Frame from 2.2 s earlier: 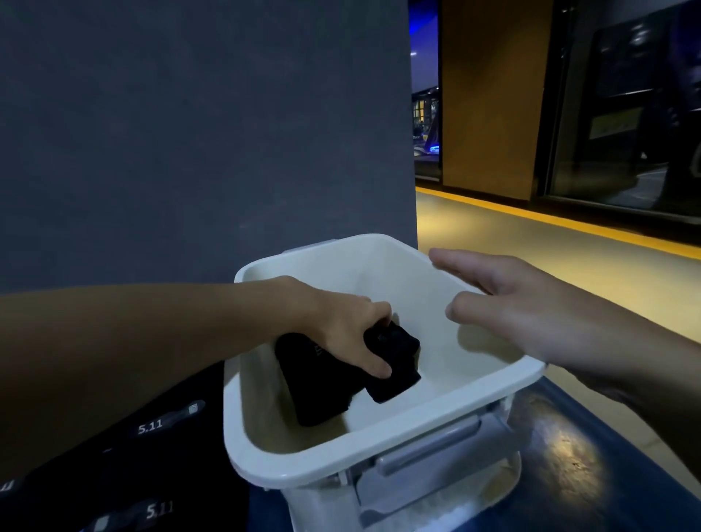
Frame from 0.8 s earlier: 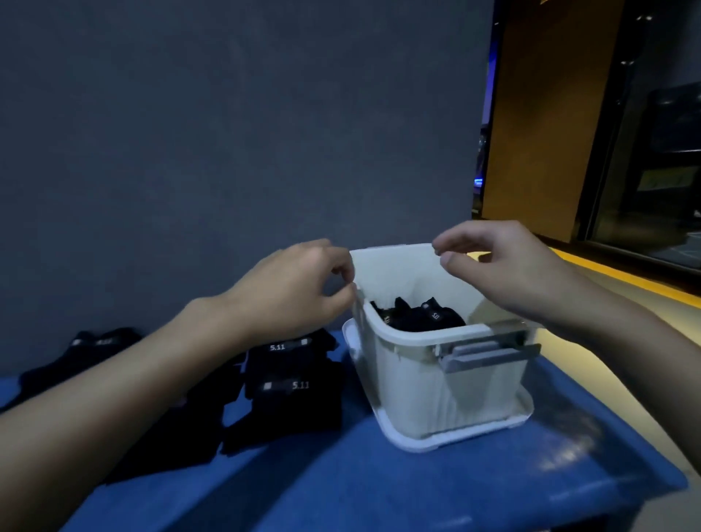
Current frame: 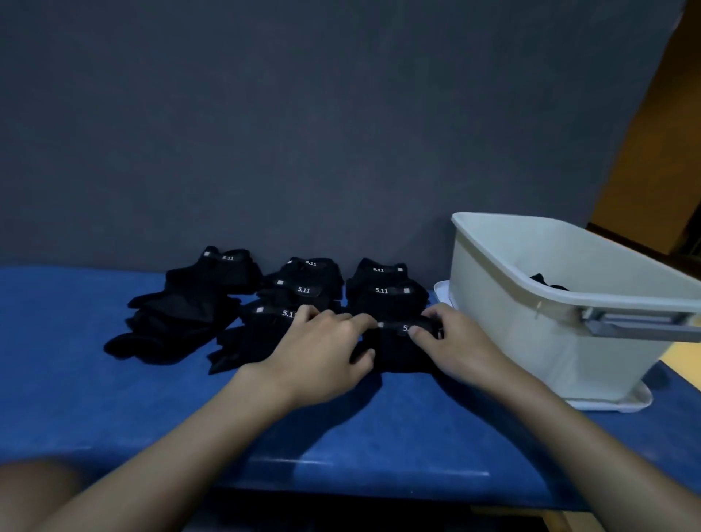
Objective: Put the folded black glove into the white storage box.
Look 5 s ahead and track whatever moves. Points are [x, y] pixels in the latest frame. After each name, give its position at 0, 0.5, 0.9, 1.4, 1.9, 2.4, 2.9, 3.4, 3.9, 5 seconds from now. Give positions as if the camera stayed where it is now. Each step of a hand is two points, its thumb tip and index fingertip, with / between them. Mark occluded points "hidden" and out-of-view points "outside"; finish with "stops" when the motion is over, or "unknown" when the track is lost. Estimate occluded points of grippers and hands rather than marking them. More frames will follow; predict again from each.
folded black 5.11 glove: [396, 346] [407, 365] [404, 357] [440, 240] [568, 220] [529, 289] [520, 314] [526, 318] [526, 320] hidden
left hand: [375, 344]/[378, 320] [393, 344]/[375, 340] [398, 335]/[389, 300] [432, 225]/[425, 192] [569, 196]/[560, 157] [499, 235]/[489, 226] [497, 236]/[492, 230] [499, 236]/[495, 231] [502, 233]/[498, 230] [284, 283]/[284, 283]
right hand: [408, 325]/[416, 318] [406, 342]/[425, 327] [412, 338]/[420, 322] [454, 239]/[469, 202] [570, 208]/[566, 160] [526, 279]/[512, 259] [502, 322]/[490, 306] [503, 308]/[505, 305] [501, 306]/[502, 305] [335, 291]/[337, 296]

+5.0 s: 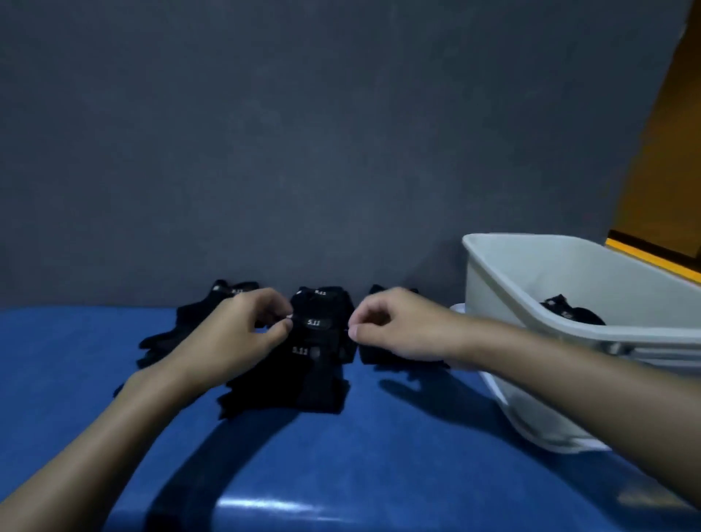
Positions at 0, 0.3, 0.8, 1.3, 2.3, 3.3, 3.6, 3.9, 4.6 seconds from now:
folded black 5.11 glove: [290, 378] [302, 376] [311, 394] [311, 406] [460, 214] [594, 338] [595, 342] [587, 346] [567, 350]
left hand: [292, 321]/[292, 320] [283, 355]/[270, 344] [296, 375]/[281, 354] [298, 386]/[292, 370] [480, 168]/[471, 153] [619, 313]/[626, 306] [625, 319]/[633, 314] [614, 340]/[635, 324] [570, 349]/[610, 328]
right hand: [344, 328]/[347, 333] [310, 361]/[328, 349] [312, 404]/[318, 370] [319, 424]/[330, 387] [481, 211]/[474, 204] [653, 300]/[639, 251] [655, 300]/[640, 252] [668, 302]/[648, 253] [660, 308]/[651, 257]

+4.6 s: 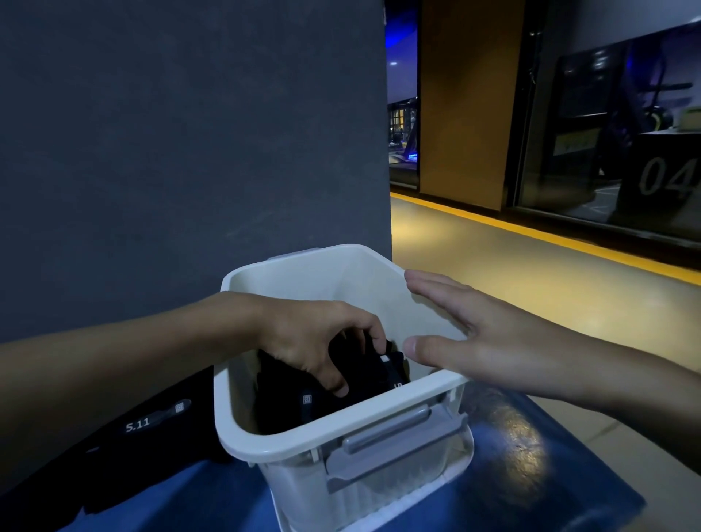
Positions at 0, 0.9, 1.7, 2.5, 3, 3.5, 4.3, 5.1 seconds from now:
folded black 5.11 glove: [148, 450] [148, 450] [121, 471] [99, 507] outside [202, 259] [302, 343] [303, 351]
left hand: [348, 395]/[386, 352] [113, 358]/[124, 330] [73, 490]/[110, 440] [61, 496]/[78, 432] outside [165, 267]/[161, 251] [237, 315]/[236, 281] [237, 315]/[239, 284]
right hand: [396, 341]/[396, 269] [158, 360]/[162, 298] [149, 429]/[184, 390] [123, 477]/[143, 420] outside [239, 225]/[254, 165] [270, 309]/[278, 293] [291, 333]/[286, 315]

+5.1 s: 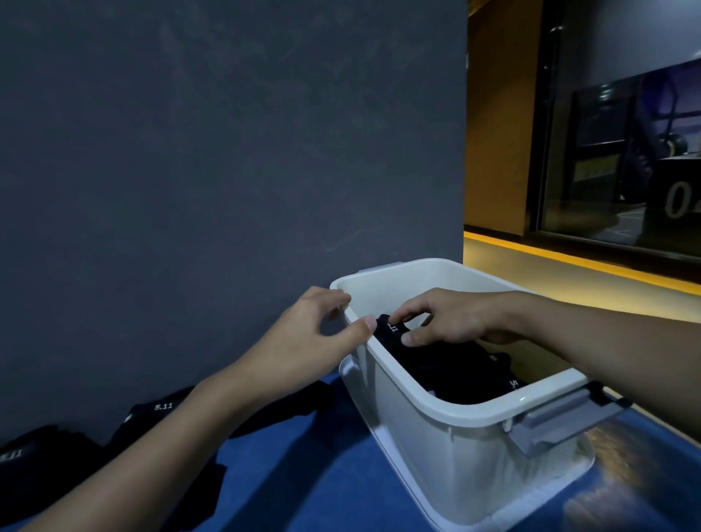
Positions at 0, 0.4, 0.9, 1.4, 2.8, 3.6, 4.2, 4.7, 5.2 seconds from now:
folded black 5.11 glove: [197, 494] [197, 494] [197, 494] [193, 476] [242, 424] [436, 294] [428, 326] [435, 332] [436, 331]
left hand: [375, 316]/[352, 292] [324, 306]/[324, 293] [100, 479]/[116, 459] outside/[132, 482] [149, 450]/[152, 377] [441, 270]/[445, 252] [434, 305]/[433, 279] [451, 333]/[432, 312] [450, 323]/[434, 304]
right hand: [398, 338]/[385, 323] [386, 304]/[374, 288] [182, 418]/[168, 411] [160, 471]/[192, 434] [216, 469]/[212, 397] [519, 296]/[512, 272] [531, 302]/[517, 282] [532, 315]/[521, 287] [534, 313]/[521, 292]

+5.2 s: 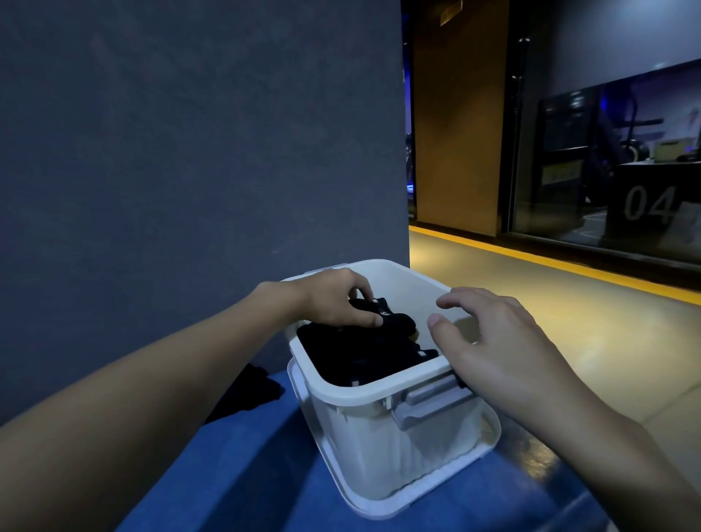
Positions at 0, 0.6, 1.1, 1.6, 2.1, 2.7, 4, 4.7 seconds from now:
folded black 5.11 glove: outside outside outside outside outside outside [22, 497] [348, 276]
left hand: [382, 318]/[373, 302] [193, 351]/[198, 337] outside outside outside outside outside [338, 253]/[335, 235]
right hand: [434, 307]/[432, 288] [249, 350]/[253, 337] outside outside outside outside outside [365, 275]/[379, 269]

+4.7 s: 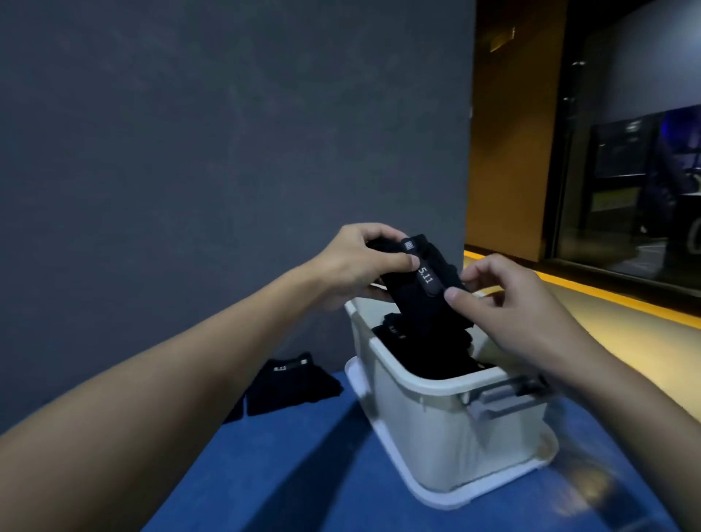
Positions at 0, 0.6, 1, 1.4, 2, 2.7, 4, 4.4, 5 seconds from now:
folded black 5.11 glove: [422, 287] [458, 315] [420, 348] [424, 358] [420, 359] [420, 356] [436, 344] stops
folded black 5.11 glove: [290, 383] [290, 383] [290, 383] [290, 383] [290, 383] [290, 383] [272, 388] [269, 401] [268, 451]
left hand: [415, 267]/[411, 251] [453, 297]/[456, 283] [430, 338]/[431, 318] [426, 357]/[425, 337] [419, 360]/[419, 341] [415, 343]/[420, 327] [187, 429]/[202, 402] [202, 412]/[216, 401] [257, 435]/[247, 415]
right hand: [443, 287]/[455, 283] [499, 309]/[494, 302] [497, 314]/[492, 311] [501, 314]/[491, 313] [507, 322]/[496, 310] [502, 307]/[494, 299] [278, 369]/[288, 367] [271, 399]/[285, 378] [265, 452]/[285, 429]

